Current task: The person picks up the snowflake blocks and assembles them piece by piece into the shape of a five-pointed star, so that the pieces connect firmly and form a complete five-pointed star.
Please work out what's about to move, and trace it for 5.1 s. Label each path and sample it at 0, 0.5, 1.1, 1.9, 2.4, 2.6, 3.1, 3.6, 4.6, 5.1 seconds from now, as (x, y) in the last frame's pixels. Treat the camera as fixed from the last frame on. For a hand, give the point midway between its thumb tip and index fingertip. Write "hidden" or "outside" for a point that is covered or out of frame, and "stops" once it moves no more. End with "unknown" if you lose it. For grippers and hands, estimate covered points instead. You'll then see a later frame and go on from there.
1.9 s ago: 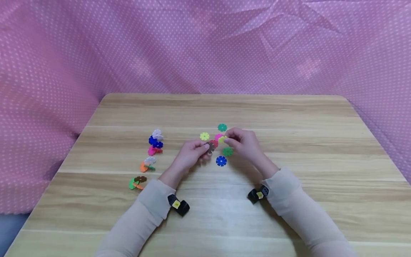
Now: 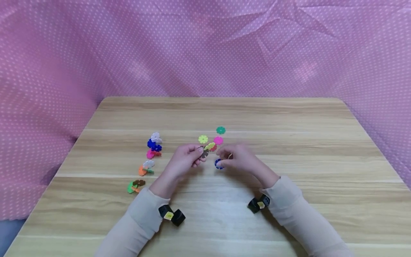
blue snowflake block: (219, 164) (219, 165) (220, 164) (221, 161) (219, 149) stops
right hand: (213, 160) (212, 167) (214, 167) (214, 162) (215, 148) stops

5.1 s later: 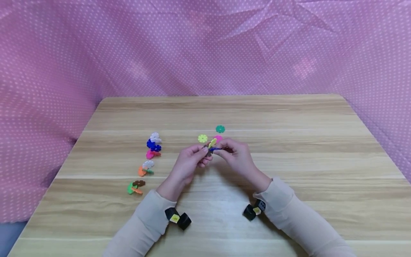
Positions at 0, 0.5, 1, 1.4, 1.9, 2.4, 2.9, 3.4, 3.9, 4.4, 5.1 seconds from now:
brown snowflake block: (209, 153) (207, 155) (207, 156) (204, 157) (203, 157) (203, 159) (204, 161) stops
yellow snowflake block: (213, 143) (211, 145) (211, 146) (207, 147) (206, 147) (207, 149) (208, 151) (208, 152) (208, 152) (210, 153) (211, 155)
blue snowflake block: (215, 149) (214, 151) (214, 152) (211, 154) (210, 154) (211, 156) (211, 158) (212, 158) (212, 159) stops
light green snowflake block: (226, 155) (226, 155) (226, 155) (226, 155) (226, 155) (225, 152) (225, 152) (227, 151) (225, 148) (222, 145) (219, 149)
right hand: (212, 150) (211, 152) (210, 153) (217, 144) (219, 151) (220, 155) (222, 153) (223, 150) (223, 147) (219, 144) (216, 146)

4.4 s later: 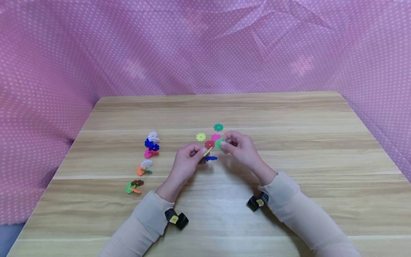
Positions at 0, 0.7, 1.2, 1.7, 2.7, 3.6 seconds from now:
brown snowflake block: (203, 161) (203, 162) (202, 161) (202, 161) (193, 156) (189, 155)
light green snowflake block: (220, 143) (217, 147) (214, 147) (212, 149) (210, 149) (207, 147)
right hand: (218, 142) (215, 144) (212, 145) (211, 147) (210, 149) (209, 141)

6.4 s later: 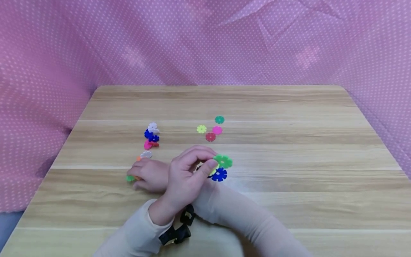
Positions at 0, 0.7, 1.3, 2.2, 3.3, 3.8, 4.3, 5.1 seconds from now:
brown snowflake block: (199, 167) (203, 165) (203, 166) (202, 166) (191, 152) (192, 153) (194, 155) (196, 153)
yellow snowflake block: (213, 170) (217, 169) (214, 167) (208, 158) (207, 152) (208, 153) (210, 154) hidden
blue snowflake block: (220, 175) (223, 174) (220, 171) (212, 163) (206, 158) (206, 159) (208, 161) (207, 163)
light green snowflake block: (223, 162) (227, 161) (224, 159) (216, 150) (211, 146) (212, 146) stops
green, orange and brown snowflake block cluster: (133, 178) (154, 157) (179, 147) (219, 130) (221, 135) (222, 135) (223, 136) (219, 138)
left hand: (213, 160) (216, 160) (214, 157) (207, 149) (204, 145) (205, 146) stops
right hand: (194, 202) (199, 183) unknown

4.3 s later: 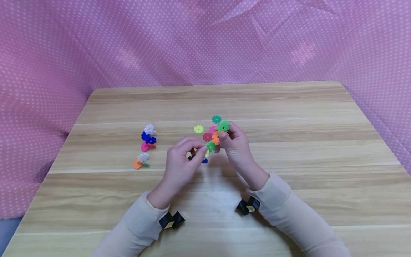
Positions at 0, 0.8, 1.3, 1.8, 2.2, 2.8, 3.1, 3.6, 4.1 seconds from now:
brown snowflake block: (191, 155) (193, 153) (189, 151) (190, 154) (190, 154) (193, 163) (194, 167) (191, 170) (190, 175)
yellow snowflake block: (207, 154) hidden hidden hidden hidden (199, 159) (200, 160) (196, 163) (196, 167)
blue snowflake block: (205, 161) (203, 163) (199, 163) (198, 165) (198, 165) (198, 165) (200, 166) (200, 169) (201, 171)
light green snowflake block: (211, 147) (209, 149) (208, 150) (206, 152) (206, 152) (205, 152) (205, 153) (203, 156) (203, 159)
green, orange and brown snowflake block cluster: (218, 135) (214, 137) (215, 139) (212, 142) (212, 142) (210, 142) (211, 142) (207, 144) (205, 147)
right hand: (215, 129) (209, 132) (211, 132) (210, 138) (209, 138) (208, 139) (209, 139) (205, 141) (207, 144)

